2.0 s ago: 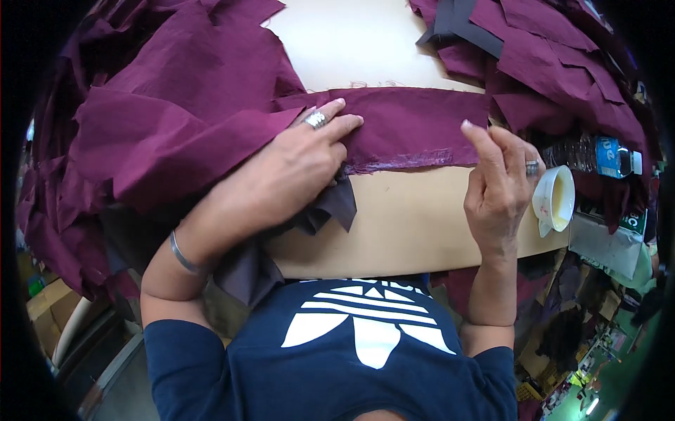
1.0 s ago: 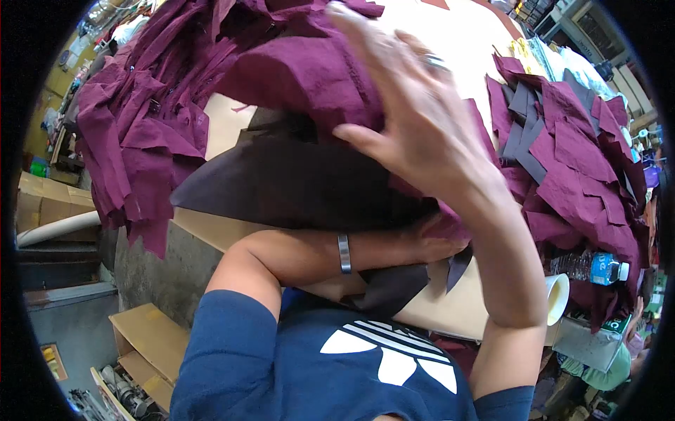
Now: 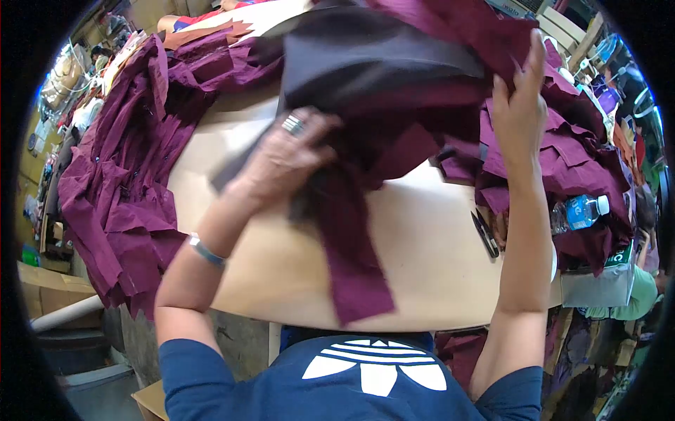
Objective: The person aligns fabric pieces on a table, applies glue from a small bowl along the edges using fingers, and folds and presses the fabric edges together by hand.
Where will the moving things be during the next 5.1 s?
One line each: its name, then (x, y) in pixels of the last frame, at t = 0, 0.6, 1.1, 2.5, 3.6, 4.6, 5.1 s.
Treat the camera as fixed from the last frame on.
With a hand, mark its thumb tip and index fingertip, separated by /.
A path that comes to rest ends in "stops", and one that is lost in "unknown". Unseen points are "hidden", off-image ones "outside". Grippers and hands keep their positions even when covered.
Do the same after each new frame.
maroon fabric piece with dark grey lining: (385, 95) (328, 158) (319, 150) (328, 157) (331, 189) (330, 185) (339, 186)
left hand: (313, 156)/(323, 154) (320, 201)/(335, 180) (304, 190)/(325, 179) (249, 173)/(265, 163) (341, 301)/(360, 292) (382, 234)/(395, 223) (370, 219)/(389, 216)
right hand: (500, 71)/(538, 33) (425, 215)/(435, 168) (442, 146)/(439, 114) (362, 182)/(358, 130) (389, 255)/(380, 219) (423, 202)/(422, 164) (427, 241)/(423, 208)

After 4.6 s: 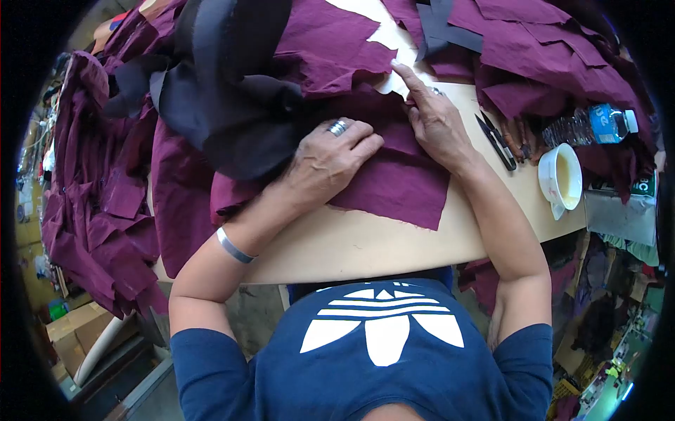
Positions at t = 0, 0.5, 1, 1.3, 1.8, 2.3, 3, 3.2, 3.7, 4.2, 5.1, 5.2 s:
maroon fabric piece with dark grey lining: (285, 111) (296, 109) (282, 96) (269, 104) (222, 72) (285, 113) (292, 148) (302, 149) (314, 143) (326, 130) (320, 137) (317, 139)
left hand: (364, 155)/(378, 139) (346, 139)/(369, 131) (311, 132)/(307, 120) (280, 151)/(283, 131) (186, 78)/(210, 39) (293, 170)/(306, 124) (320, 194)/(352, 173) (349, 202)/(379, 174) (361, 204)/(397, 173) (365, 201)/(405, 172) stops
right hand: (411, 108)/(398, 59) (425, 156)/(411, 114) (460, 155)/(455, 127) (468, 160)/(459, 120) (450, 28)/outside (514, 118)/(510, 57) (491, 151)/(478, 114) (481, 156)/(487, 108) (454, 166)/(455, 128) (455, 168)/(454, 130) (448, 175)/(450, 131) (449, 170)/(452, 125)

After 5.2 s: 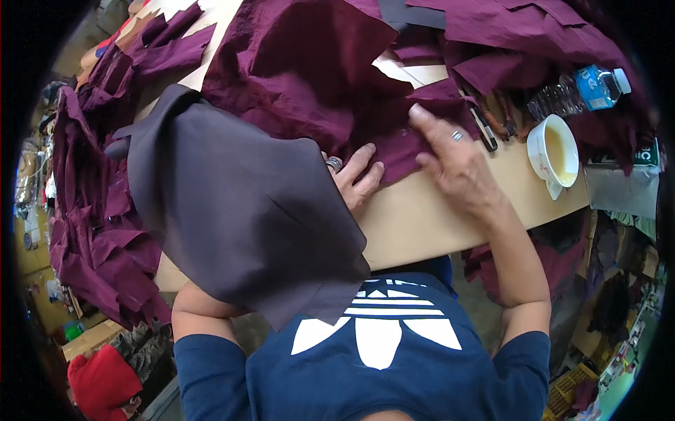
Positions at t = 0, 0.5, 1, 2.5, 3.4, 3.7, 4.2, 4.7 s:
left hand: (345, 197)/(373, 165) (333, 185)/(368, 165) (332, 187)/(377, 168) (333, 198)/(367, 170) (319, 214)/(348, 183) (318, 197)/(349, 176) (332, 197)/(358, 173) (329, 225)/(352, 185)
right hand: (422, 157)/(415, 108) (555, 194)/(571, 160) (563, 185)/(581, 167) (469, 173)/(461, 143) (412, 205)/(387, 175) (544, 180)/(561, 150) (558, 188)/(576, 167) (417, 210)/(407, 175)

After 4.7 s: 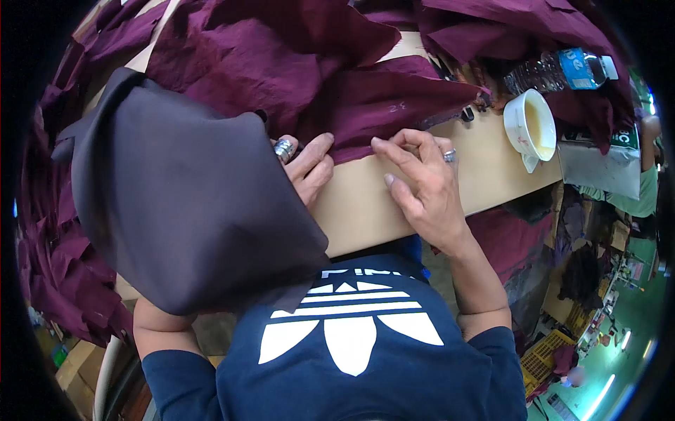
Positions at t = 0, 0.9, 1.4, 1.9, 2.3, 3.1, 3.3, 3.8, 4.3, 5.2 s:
maroon fabric piece with dark grey lining: (248, 121) (250, 127) (239, 135) (242, 134) (243, 132) (222, 120) (188, 136) (218, 21) (145, 133) (144, 179)
left hand: (291, 207)/(316, 159) (264, 193)/(278, 155) (278, 208)/(289, 169) (284, 197)/(290, 174) (282, 199)/(290, 174) (302, 192)/(307, 165) (309, 176)/(312, 151) (234, 59)/(242, 51) unknown
right hand: (390, 185)/(379, 146) (355, 187)/(366, 126) (321, 209)/(319, 156) (326, 207)/(321, 168) (327, 212)/(326, 172) unknown

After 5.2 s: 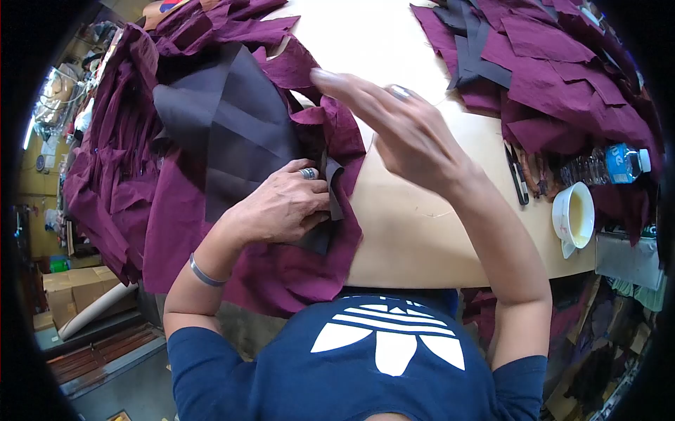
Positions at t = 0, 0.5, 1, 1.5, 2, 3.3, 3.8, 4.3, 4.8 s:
maroon fabric piece with dark grey lining: (258, 168) (266, 164) (294, 183) (299, 178) (300, 170) (326, 128) (333, 118) (360, 117) (349, 124)
left hand: (319, 217)/(322, 212) (277, 188)/(269, 182) (382, 124)/(389, 115) (371, 124)/(371, 110) (368, 234)/(386, 221) (360, 106)/(355, 81) (349, 103)/(335, 75) (376, 131)/(373, 117) (384, 142)/(380, 124)
right hand: (376, 118)/(319, 77) (435, 137)/(416, 89) (444, 179)/(442, 134) (435, 171)/(440, 106) (392, 96)/(381, 41) (409, 80)/(433, 46) (431, 65)/(420, 34) (427, 69)/(422, 43) (428, 95)/(444, 59)

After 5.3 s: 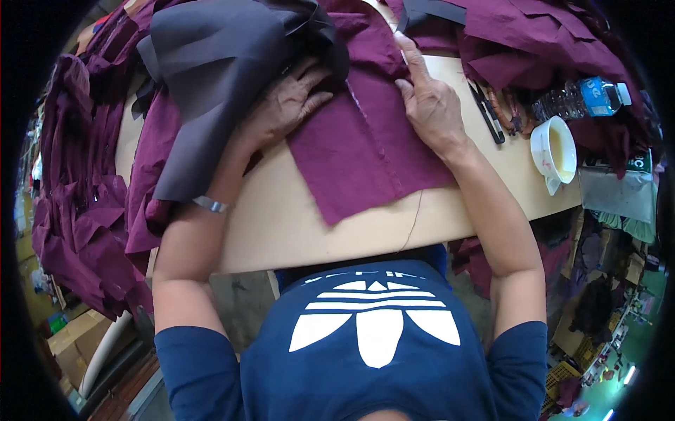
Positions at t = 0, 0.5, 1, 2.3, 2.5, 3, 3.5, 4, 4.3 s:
maroon fabric piece with dark grey lining: (290, 95) (290, 104) (289, 110) (263, 107) (270, 103) (281, 104) (283, 109) (287, 103) (287, 99)
left hand: (331, 97)/(327, 70) (356, 150)/(363, 129) (354, 154)/(369, 134) (353, 156)/(366, 143) (352, 156)/(367, 142) (350, 167)/(380, 145) (367, 201)/(397, 188) (349, 152)/(376, 137) (342, 134)/(367, 115)
right hand: (397, 82)/(395, 33) (401, 110)/(404, 57) (424, 237)/(420, 206) (432, 128)/(458, 74) (421, 117)/(432, 62) (422, 115)/(430, 68) (421, 117)/(421, 75) (420, 111)/(421, 64) (414, 90)/(412, 43)

